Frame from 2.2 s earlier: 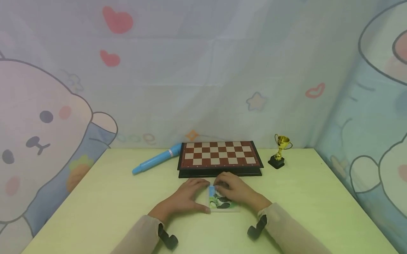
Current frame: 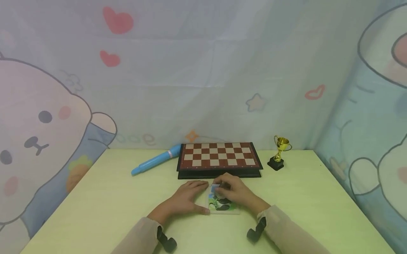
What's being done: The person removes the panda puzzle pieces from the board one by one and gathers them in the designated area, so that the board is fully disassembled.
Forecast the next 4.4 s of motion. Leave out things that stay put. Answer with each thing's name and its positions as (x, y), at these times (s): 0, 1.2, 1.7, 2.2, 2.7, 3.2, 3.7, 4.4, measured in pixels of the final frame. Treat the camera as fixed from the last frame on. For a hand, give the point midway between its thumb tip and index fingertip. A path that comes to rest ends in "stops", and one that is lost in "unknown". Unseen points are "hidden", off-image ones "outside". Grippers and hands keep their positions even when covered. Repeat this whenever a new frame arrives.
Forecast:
blue sky corner puzzle piece: (215, 188) (242, 187) stops
right hand: (212, 184) (236, 183) (236, 183) (236, 180) (215, 185) stops

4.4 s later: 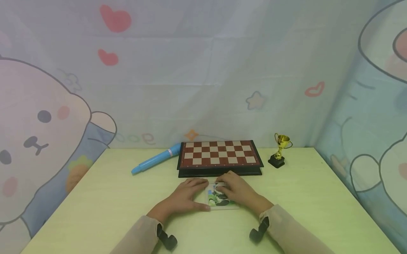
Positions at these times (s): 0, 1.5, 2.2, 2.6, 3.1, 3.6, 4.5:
panda face puzzle piece: (220, 186) (222, 184) (251, 183) stops
right hand: (214, 182) (216, 178) (245, 176) (247, 178) stops

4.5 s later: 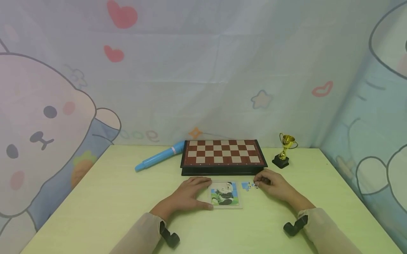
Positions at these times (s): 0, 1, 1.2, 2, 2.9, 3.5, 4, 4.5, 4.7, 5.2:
right hand: (251, 178) (236, 181) (228, 183) stops

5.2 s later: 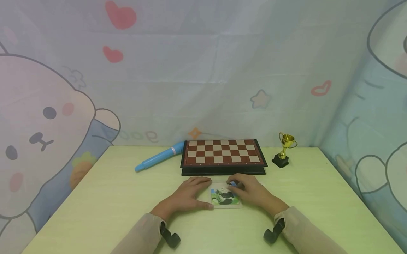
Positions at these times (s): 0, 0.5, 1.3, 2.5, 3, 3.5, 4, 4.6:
blue puzzle piece with panda ear: (235, 183) (253, 178) (271, 178) (271, 183) (271, 184) stops
right hand: (225, 182) (244, 175) (262, 176) (262, 179) (262, 179) (262, 178) (261, 175) (247, 178)

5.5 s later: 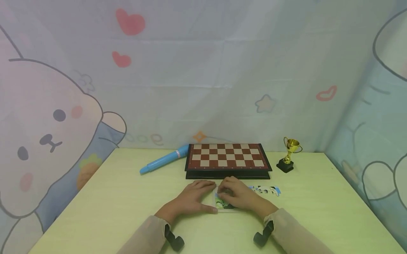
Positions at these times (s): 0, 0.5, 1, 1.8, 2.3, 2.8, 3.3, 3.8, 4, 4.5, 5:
blue and green puzzle piece: (219, 196) (219, 196) (219, 196) (218, 196) (219, 196) (219, 195) (220, 195) (220, 195) (221, 194) (224, 194) (250, 198)
right hand: (216, 190) (215, 189) (215, 190) (214, 189) (215, 190) (216, 193) (216, 192) (216, 193) (216, 193) (220, 191) (243, 195)

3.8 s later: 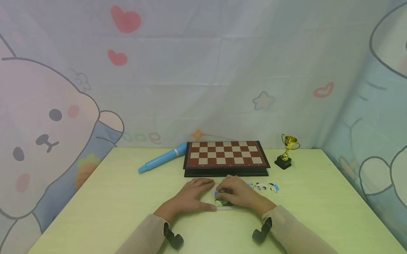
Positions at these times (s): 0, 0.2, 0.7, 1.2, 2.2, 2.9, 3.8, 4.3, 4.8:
blue and green puzzle piece: (219, 193) (219, 192) (222, 192) (249, 196) (253, 198) (252, 197) (251, 197) (251, 197) hidden
right hand: (214, 191) (215, 191) (218, 189) (242, 192) (246, 194) (247, 193) (247, 192) (246, 190) (233, 190)

